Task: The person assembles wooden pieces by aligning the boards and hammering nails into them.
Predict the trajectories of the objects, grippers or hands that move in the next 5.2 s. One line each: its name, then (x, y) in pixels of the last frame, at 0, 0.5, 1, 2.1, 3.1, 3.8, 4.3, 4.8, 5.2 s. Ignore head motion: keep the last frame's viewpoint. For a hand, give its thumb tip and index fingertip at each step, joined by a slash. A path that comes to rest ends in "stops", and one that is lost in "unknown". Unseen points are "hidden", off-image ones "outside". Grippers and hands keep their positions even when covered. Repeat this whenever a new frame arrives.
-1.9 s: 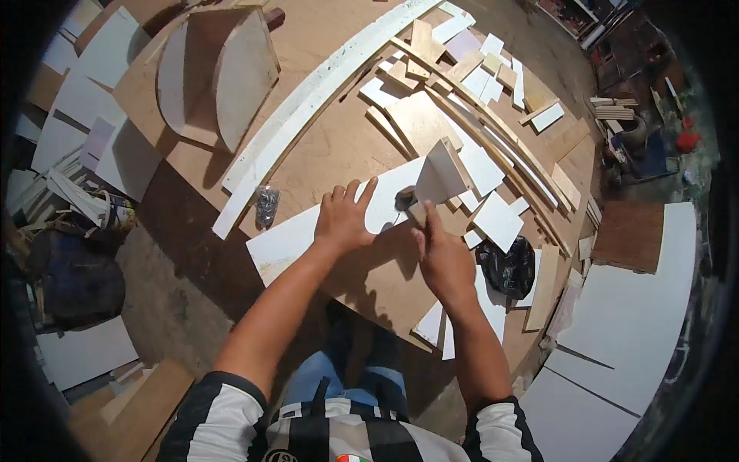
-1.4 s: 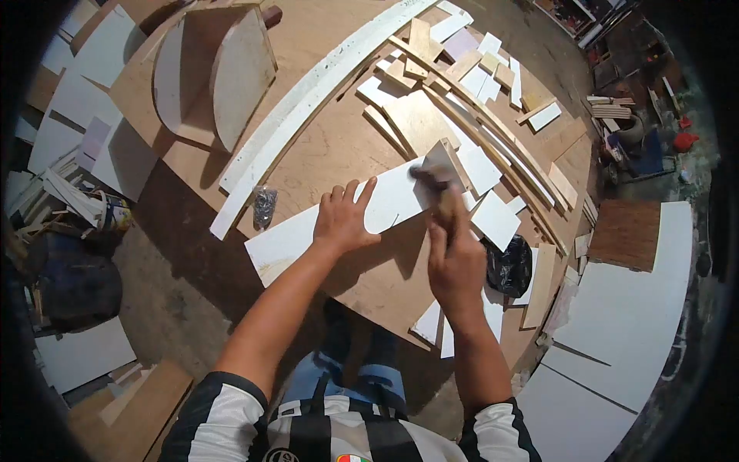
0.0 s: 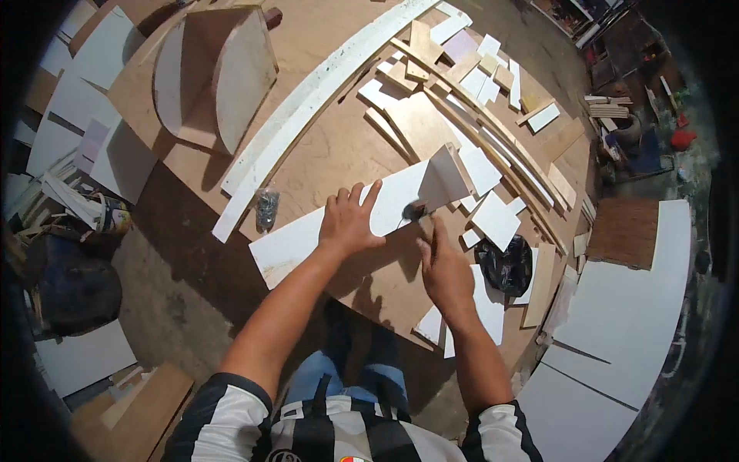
claw hammer with wooden handle: (428, 231) (448, 220) (462, 227) (427, 281) (430, 274) stops
long white board with attached blocks: (357, 217) (357, 218) (357, 219) (368, 214) (380, 206) (380, 208) (374, 210) (378, 227) (391, 238)
left hand: (378, 236)/(376, 179) (378, 239)/(376, 181) (378, 238)/(377, 180) (380, 238)/(380, 181) (388, 237)/(386, 177) (379, 237)/(394, 183) (375, 237)/(388, 183) (355, 249)/(414, 225) (374, 255)/(428, 269)
right hand: (418, 245)/(435, 215) (436, 237)/(463, 197) (452, 229)/(478, 203) (398, 274)/(428, 261) (396, 237)/(402, 232) (394, 237)/(398, 237) (391, 239)/(394, 236) (508, 249)/(517, 225) (412, 304)/(408, 284)

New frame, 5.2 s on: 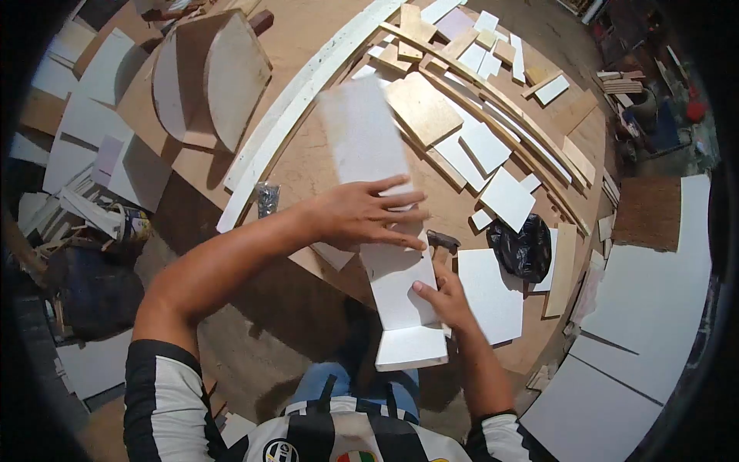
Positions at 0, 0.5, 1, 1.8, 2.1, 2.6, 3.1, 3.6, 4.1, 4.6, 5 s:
claw hammer with wooden handle: (441, 261) (441, 261) (441, 261) (441, 261) (441, 261) (441, 261) (441, 261) (441, 261) (441, 261) (452, 265) (409, 303)
long white board with attached blocks: (383, 219) (400, 247) (400, 245) (397, 254) (398, 254) (397, 256) (391, 258) (385, 255) (388, 251) (385, 249) (382, 247)
left hand: (365, 238)/(421, 250) (347, 287)/(351, 265) (364, 277)/(366, 263) (353, 277)/(361, 266) (355, 278)/(364, 266) (367, 300)/(356, 267) (367, 292)/(362, 268) (363, 300)/(358, 267) (369, 293)/(357, 267) stops
right hand: (409, 291)/(408, 270) (382, 306)/(386, 292) (393, 296)/(397, 284) (392, 303)/(398, 293) (394, 303)/(400, 291) (393, 306)/(401, 292) (396, 306)/(425, 295) (364, 287)/(356, 278) (391, 284)/(401, 274) (440, 273)/(453, 266) (411, 321)/(410, 288)

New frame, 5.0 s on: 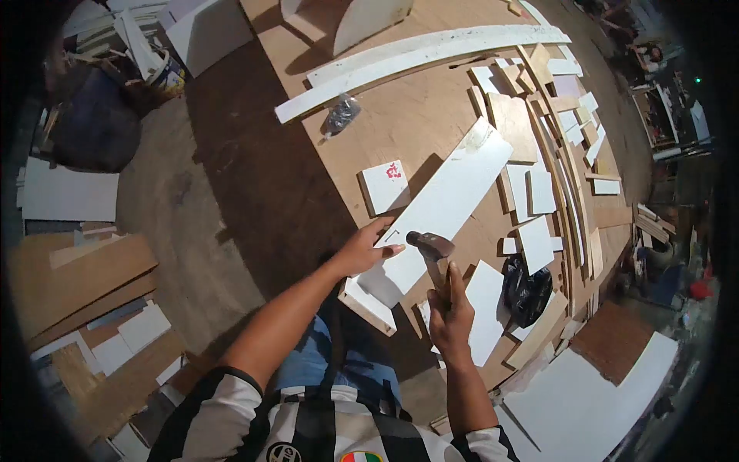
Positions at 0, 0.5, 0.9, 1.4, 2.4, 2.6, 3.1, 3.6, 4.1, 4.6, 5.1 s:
claw hammer with wooden handle: (440, 277) (434, 270) (442, 274) (450, 291) (447, 240) (451, 235) (432, 247) (473, 236) (431, 257) (457, 248) (456, 273)
right hand: (430, 295)/(453, 263) (430, 289)/(446, 262) (436, 285)/(451, 262) (431, 290)/(448, 266) (447, 268)/(460, 225) (440, 270)/(445, 230) (444, 274)/(445, 233) (465, 265)/(490, 223) (437, 281)/(442, 242) (450, 276)/(467, 240) (441, 286)/(453, 258)

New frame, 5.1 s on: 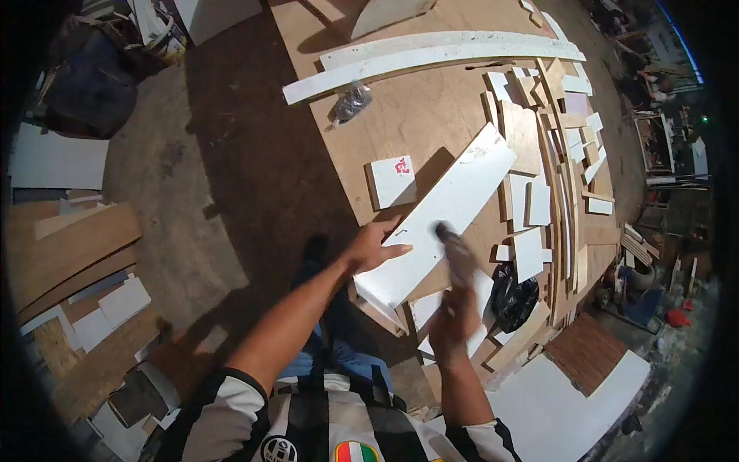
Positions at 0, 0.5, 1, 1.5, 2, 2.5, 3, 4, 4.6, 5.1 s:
claw hammer with wooden handle: (460, 281) (428, 269) (439, 274) (425, 268) (435, 259) (443, 266) (433, 261) (441, 265) (463, 258) (461, 257)
right hand: (441, 291)/(458, 266) (428, 286)/(435, 256) (435, 292)/(447, 267) (426, 288)/(431, 260) (434, 287)/(443, 256) (436, 286)/(451, 261) (429, 292)/(436, 259) (433, 284)/(454, 254) (458, 254)/(456, 255) (441, 250)/(436, 247)

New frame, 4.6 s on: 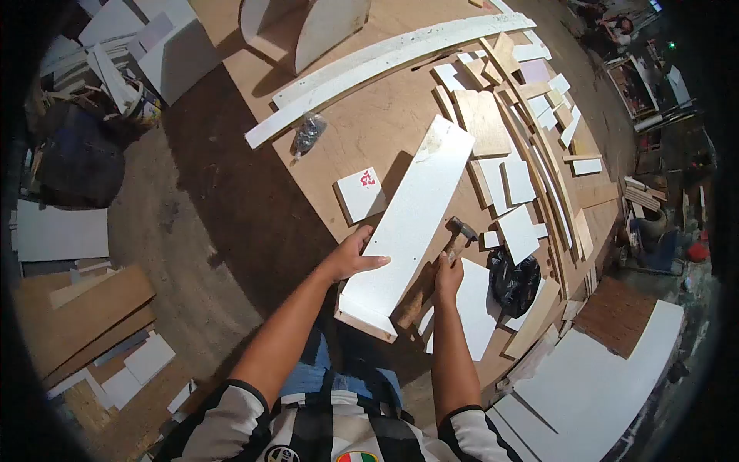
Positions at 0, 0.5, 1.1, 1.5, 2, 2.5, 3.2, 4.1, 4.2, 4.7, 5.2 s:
long white board with attached blocks: (410, 217) (412, 215) (445, 282) (449, 288) (415, 223) (419, 216) (425, 225) (490, 258) (489, 258) (481, 256) (434, 232)
small metal nail: hidden hidden hidden hidden hidden hidden hidden hidden hidden (526, 281) (503, 275)
left hand: (389, 261)/(386, 236) (392, 266)/(386, 237) (375, 319)/(386, 290) (372, 314)/(373, 272) (384, 252)/(387, 231) (390, 233)/(388, 220) (394, 241)/(394, 232) (468, 268)/(464, 258) (468, 267)/(462, 257) (458, 268)/(452, 258) (404, 246)/(402, 235)
right hand: (444, 252)/(443, 253) (418, 252)/(415, 250) (439, 279)/(419, 272) (434, 290)/(413, 280) (425, 255)/(408, 257) (426, 243)/(414, 254) (498, 280)/(499, 279) (519, 284)/(520, 282) (520, 279)/(524, 273) (527, 280)/(528, 279) (513, 274)/(506, 275)

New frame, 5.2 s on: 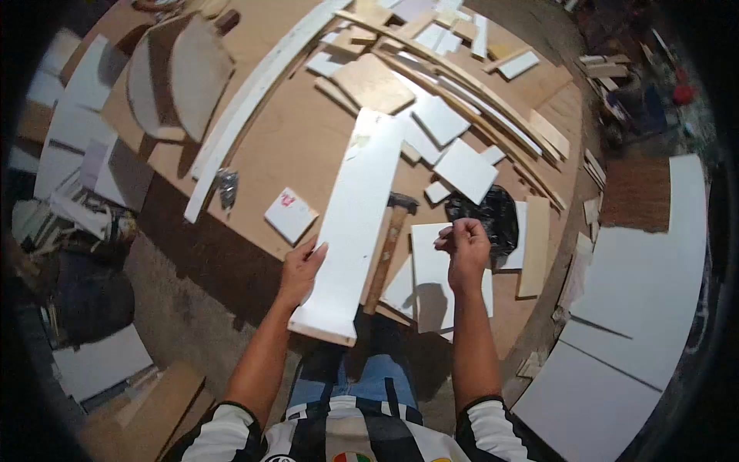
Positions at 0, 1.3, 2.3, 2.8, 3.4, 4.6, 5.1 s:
claw hammer with wooden handle: (390, 239) (390, 239) (390, 239) (390, 239) (394, 231) (362, 289) (358, 293)
long white board with attached blocks: (353, 219) (338, 210) stops
small metal nail: (448, 226) (334, 242) (333, 256) stops
left hand: (325, 247)/(328, 236) (332, 259)/(324, 230) (319, 262)/(309, 242) (326, 259)/(328, 253) stops
right hand: (458, 220)/(453, 224) (339, 242)/(340, 239) (339, 258)/(338, 253) (337, 261)/(334, 249) (380, 251)/(403, 241) (366, 315)/(372, 282) (371, 321)/(374, 290)

